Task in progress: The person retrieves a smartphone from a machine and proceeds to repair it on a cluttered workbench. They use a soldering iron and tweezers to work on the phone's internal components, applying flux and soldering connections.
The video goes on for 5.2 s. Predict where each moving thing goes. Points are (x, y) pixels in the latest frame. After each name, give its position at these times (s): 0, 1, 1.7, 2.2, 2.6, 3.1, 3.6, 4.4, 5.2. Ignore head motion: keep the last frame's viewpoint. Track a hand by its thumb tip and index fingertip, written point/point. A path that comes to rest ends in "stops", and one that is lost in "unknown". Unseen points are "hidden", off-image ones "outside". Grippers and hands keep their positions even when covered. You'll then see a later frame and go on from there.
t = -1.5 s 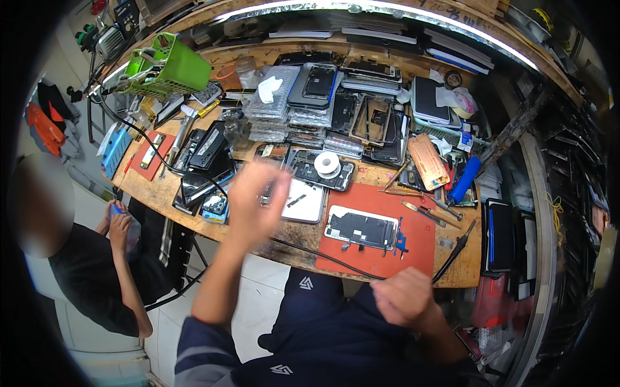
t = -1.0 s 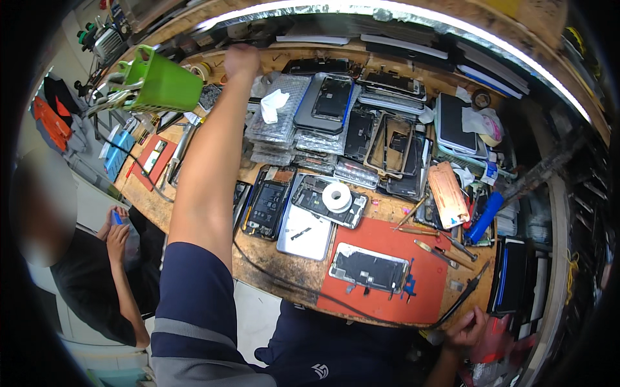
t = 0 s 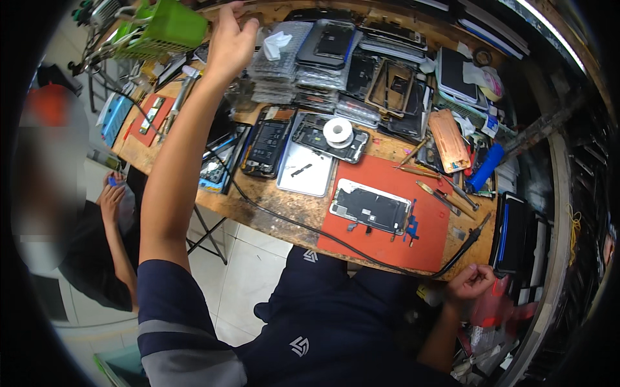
small glass flux jar: hidden hidden hidden (191, 96) (360, 163) (381, 172) stops
silver metal tweezers: hidden hidden hidden hidden hidden hidden hidden (513, 197) (463, 174)
black corded soldering iron: (469, 241) (469, 241) (458, 252) (466, 253) (473, 248) (459, 254) stops
left hand: (250, 18)/(238, 8) (228, 88)/(233, 67) (210, 69)/(202, 50) (194, 98)/(181, 67) (344, 170)/(357, 125) (361, 185)/(366, 144) (300, 230)/(304, 223) (320, 229)/(327, 221) (359, 247)/(363, 228)
right hand: (473, 265)/(479, 267) (478, 260)/(483, 259) (454, 263)/(458, 245) (436, 265)/(443, 246) (446, 272)/(454, 253) (477, 239)/(485, 221) (451, 134)/(455, 127) (491, 198)/(500, 183) (450, 167)/(440, 154)

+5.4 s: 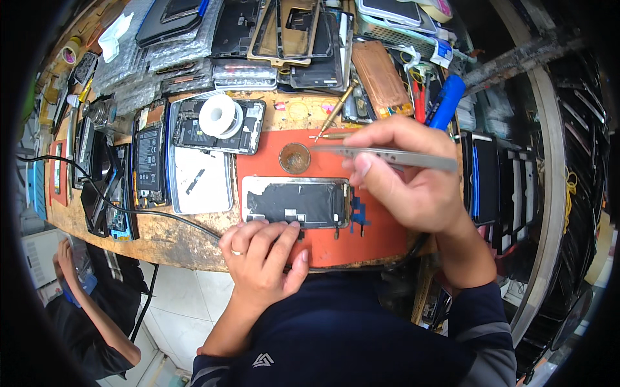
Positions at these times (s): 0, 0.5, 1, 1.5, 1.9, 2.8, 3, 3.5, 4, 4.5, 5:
small glass flux jar: (294, 158) (294, 158) (294, 158) (308, 172) (307, 170) (292, 147) stops
silver metal tweezers: (387, 156) (363, 147) (380, 152) (378, 164) (377, 171) (362, 266) (358, 267) (353, 267) (354, 264) (358, 269) (405, 189)
left hand: (300, 251)/(294, 228) (304, 253)/(294, 231) (295, 202)/(267, 146) (298, 187)/(295, 124) (298, 187)/(290, 123) (278, 192)/(272, 162) (271, 218)/(272, 206) (250, 218)/(252, 212) (251, 217)/(254, 211) (252, 217)/(254, 211) (290, 164)/(274, 95)
right hand: (358, 160)/(350, 146) (323, 167)/(330, 151) (350, 162)/(353, 151) (353, 170)/(353, 163) (352, 176)/(353, 170) (348, 264)/(362, 264) (344, 265)/(358, 264) (348, 267)/(361, 274) (350, 265)/(355, 266) (355, 272)/(354, 270) (378, 192)/(380, 173)

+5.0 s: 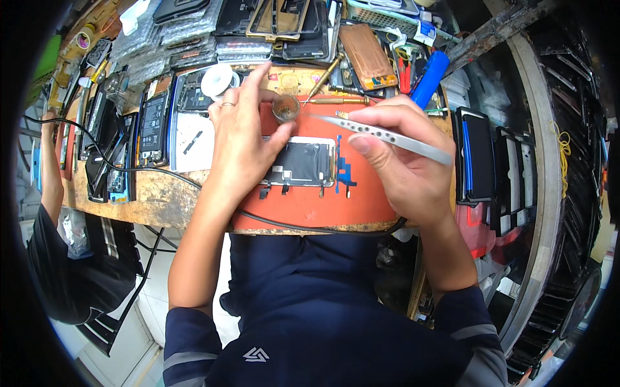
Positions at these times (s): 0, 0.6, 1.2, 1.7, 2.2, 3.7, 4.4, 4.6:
small glass flux jar: (285, 108) (288, 132) (286, 132) (284, 110) stops
silver metal tweezers: (383, 135) (329, 135) (323, 129) (387, 207) (362, 227) (370, 240) (261, 184) (259, 186)
black corded soldering iron: (427, 179) (427, 179) (427, 179) (427, 179) (427, 179) (427, 179) (425, 180) (443, 193)
left hand: (281, 130)/(267, 63) (283, 145)/(282, 78) (284, 144)/(283, 79) (271, 133)/(257, 68) (219, 175)/(210, 145) (334, 235)/(356, 213) (279, 190)/(274, 171) (278, 189)/(275, 172)
right hand: (356, 139)/(357, 120) (302, 135)/(305, 127) (299, 131)/(298, 125) (369, 205)/(374, 197) (361, 234)/(362, 230) (361, 234)/(369, 227) (423, 201)/(420, 183) (422, 209)/(430, 196)

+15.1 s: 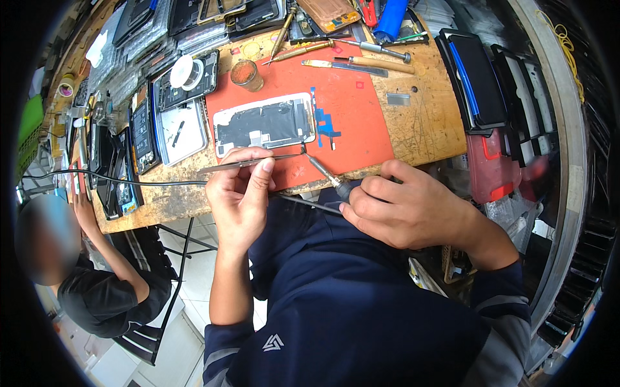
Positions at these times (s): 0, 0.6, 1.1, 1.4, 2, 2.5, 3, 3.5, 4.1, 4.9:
silver metal tweezers: (247, 163) (247, 165) (248, 163) (248, 164) (244, 169) (152, 263) (186, 188) hidden hidden (317, 54)
black corded soldering iron: (348, 194) (345, 195) (345, 192) (344, 193) (344, 197) (432, 151) (431, 110) (426, 121) (414, 113) (440, 122)
white solder wire spool: (186, 73) (186, 73) (186, 73) (186, 73) (186, 73) (186, 73) (186, 73) (186, 73) (186, 73) (170, 82)
left hand: (269, 162)/(268, 154) (268, 165)/(266, 157) (269, 162)/(268, 154) (269, 163)/(268, 156) (260, 168)/(259, 159) (157, 253)/(154, 246) (181, 184)/(182, 183) (156, 268)/(152, 265) (315, 48)/(316, 37) (183, 90)/(152, 50)
right hand: (367, 221)/(361, 209) (365, 223)/(359, 211) (366, 223)/(361, 208) (366, 223)/(360, 209) (365, 228)/(356, 214) (427, 128)/(427, 104) (428, 112)/(424, 95) (417, 127)/(415, 107) (399, 130)/(403, 111) (417, 145)/(426, 121)

